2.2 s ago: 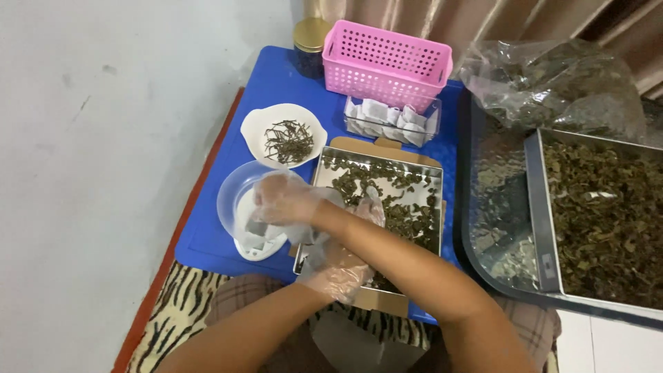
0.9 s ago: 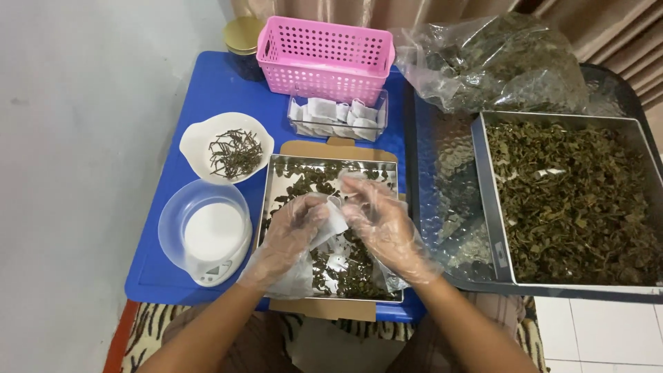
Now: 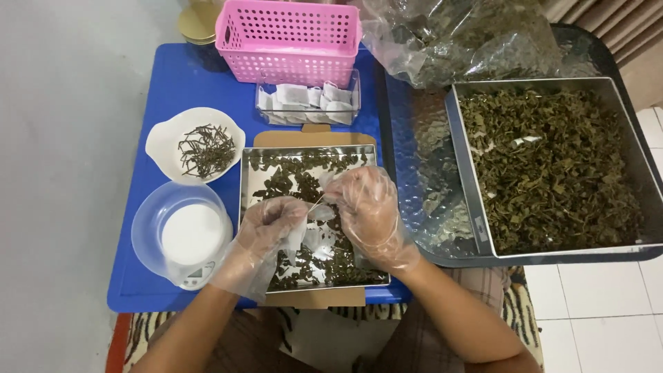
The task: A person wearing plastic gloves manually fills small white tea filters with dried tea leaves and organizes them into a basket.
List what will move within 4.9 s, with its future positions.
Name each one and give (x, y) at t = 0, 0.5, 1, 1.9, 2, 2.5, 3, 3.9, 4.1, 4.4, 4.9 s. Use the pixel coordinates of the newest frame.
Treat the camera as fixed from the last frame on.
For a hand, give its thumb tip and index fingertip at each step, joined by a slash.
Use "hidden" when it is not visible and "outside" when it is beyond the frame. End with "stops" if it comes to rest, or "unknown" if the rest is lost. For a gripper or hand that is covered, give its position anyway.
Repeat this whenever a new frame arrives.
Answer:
filled white tea bag: (295, 234) (299, 237) (297, 236) (317, 251) (317, 249) (325, 231) (310, 206) (312, 212) (300, 205) (262, 85) (273, 68)
left hand: (297, 222)/(315, 209) (302, 216)/(300, 225) (292, 211)/(284, 214) (317, 238)/(323, 231) (318, 233)/(323, 226) (323, 231)/(324, 227) (284, 201)/(283, 194) (295, 209)/(298, 200) (283, 192)/(281, 177) (227, 85)/(228, 74) (255, 43)/(259, 56)
right hand: (338, 191)/(334, 202) (318, 210)/(318, 207) (314, 210)/(315, 201) (308, 214)/(315, 194) (309, 213)/(317, 193) (306, 206)/(318, 183) (306, 219)/(309, 209) (310, 226)/(311, 216) (312, 235)/(312, 221) (336, 214)/(326, 214) (355, 202)/(330, 205)

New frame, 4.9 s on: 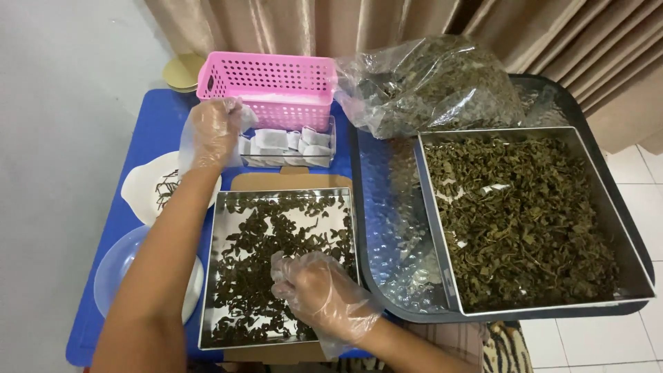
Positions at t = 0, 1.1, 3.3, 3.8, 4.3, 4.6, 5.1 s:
filled white tea bag: (246, 119) (237, 137) stops
white tea filter bag: hidden hidden (282, 51) (240, 63) (246, 254) (263, 273) (267, 269)
left hand: (227, 97)/(233, 108) (157, 144)/(154, 156) (235, 306)/(238, 280) (228, 263)/(228, 237) (231, 266)/(221, 259) (241, 274)/(253, 266) (259, 281)/(257, 270)
right hand: (314, 259)/(289, 261) (309, 263)/(294, 267) (299, 45)/(300, 47) (272, 70)/(266, 74) (274, 254)/(275, 244) (271, 271)/(280, 241) (275, 270)/(275, 258)

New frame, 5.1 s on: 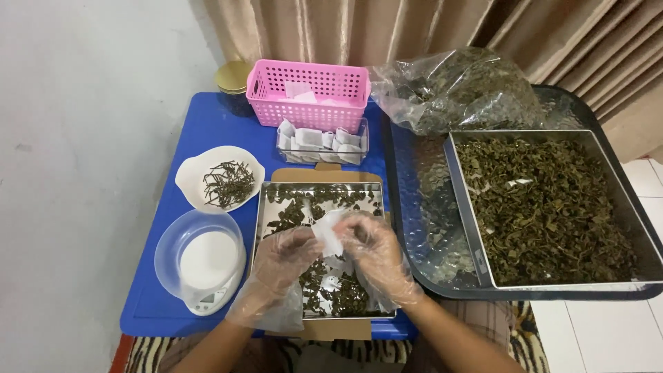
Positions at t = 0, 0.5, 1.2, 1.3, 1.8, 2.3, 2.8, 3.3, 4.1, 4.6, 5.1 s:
white tea filter bag: (326, 237) (306, 224) (286, 205) (287, 204) (296, 210) (322, 231) (317, 227) (316, 230) (314, 236) (317, 230) (317, 236)
white tea filter bag: (331, 224) (332, 200) (307, 94) (309, 94) (335, 103) stops
left hand: (318, 248)/(316, 238) (315, 235)/(301, 226) (275, 215)/(279, 216) (275, 215)/(279, 217) (293, 228)/(290, 230) (321, 242)/(321, 253) (318, 243)/(317, 253) (317, 250)/(321, 250) (321, 255)/(319, 268) (321, 254)/(313, 272) (320, 256)/(314, 271)
right hand: (333, 238)/(335, 227) (328, 205)/(328, 210) (321, 96)/(325, 86) (322, 98)/(332, 91) (303, 229)/(302, 223) (323, 255)/(323, 248) (327, 249)/(324, 243) (327, 251)/(323, 242) (330, 261)/(322, 242) (329, 247)/(327, 251) (328, 251)/(316, 239)

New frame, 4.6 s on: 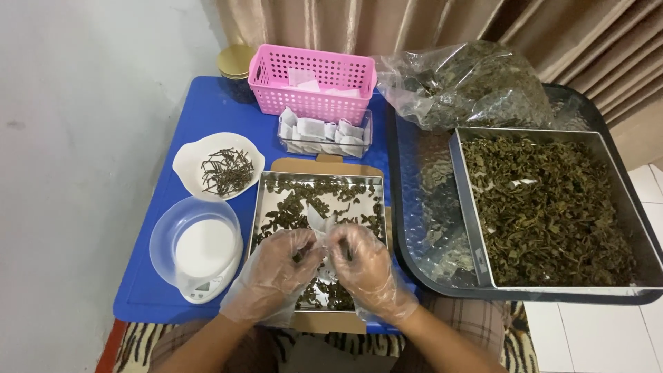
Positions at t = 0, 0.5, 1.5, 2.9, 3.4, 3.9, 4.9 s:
white tea filter bag: (318, 223) (317, 228) (318, 245) (280, 217) (266, 210) (281, 217) (278, 216)
left hand: (320, 247)/(312, 264) (320, 249)/(313, 263) (302, 239)/(318, 232) (291, 224)/(292, 226) (282, 216)/(283, 211) (291, 224)/(292, 217) (287, 225)/(289, 219)
right hand: (330, 240)/(327, 244) (328, 245)/(317, 232) (346, 248)/(322, 248) (324, 247)/(319, 231) (335, 227)/(320, 226) (316, 250)/(314, 260) (307, 250)/(302, 247)

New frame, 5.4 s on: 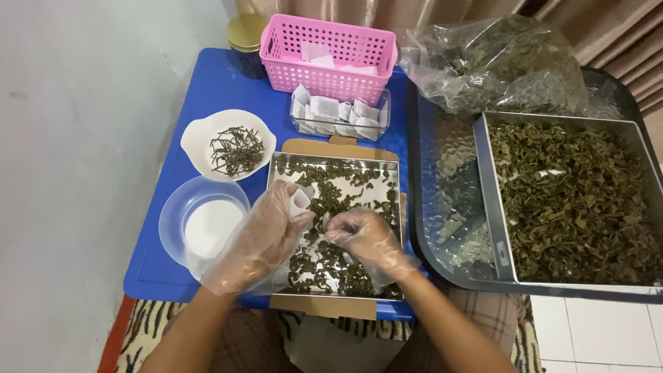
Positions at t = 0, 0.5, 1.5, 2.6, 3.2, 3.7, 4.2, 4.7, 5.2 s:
white tea filter bag: (299, 202) (331, 230) (332, 234) (338, 235) (339, 235) (340, 232) (341, 221) (335, 237) (336, 233)
left hand: (301, 202)/(306, 201) (327, 233)/(322, 224) (334, 242)/(329, 244) (338, 244)/(333, 232) (344, 249)/(346, 242) (331, 242)/(338, 243) (345, 243)/(339, 209) (331, 227)/(332, 223) (336, 228)/(332, 222)
right hand: (332, 234)/(328, 232) (354, 235)/(348, 232) (353, 231)/(353, 225) (352, 231)/(351, 226) (354, 227)/(350, 224) (353, 227)/(346, 225) (359, 222)/(357, 220) (349, 238)/(345, 229) (347, 247)/(337, 232)

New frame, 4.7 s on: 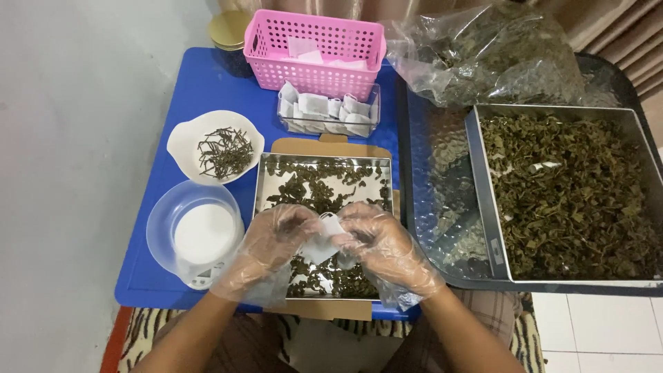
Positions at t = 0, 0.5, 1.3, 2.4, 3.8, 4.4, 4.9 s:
white tea filter bag: (322, 239) (323, 236) (336, 219) (333, 217) (333, 216) (330, 228) (331, 227)
left hand: (318, 230)/(320, 225) (322, 231)/(317, 225) (333, 241)/(330, 223) (322, 242)/(325, 224) (318, 226)/(316, 223) (316, 231)/(309, 229) (316, 232)/(302, 235)
right hand: (337, 240)/(333, 231) (336, 249)/(325, 234) (341, 238)/(336, 215) (341, 232)/(337, 208) (339, 229)/(338, 214) (352, 253)/(333, 232) (349, 244)/(336, 224)

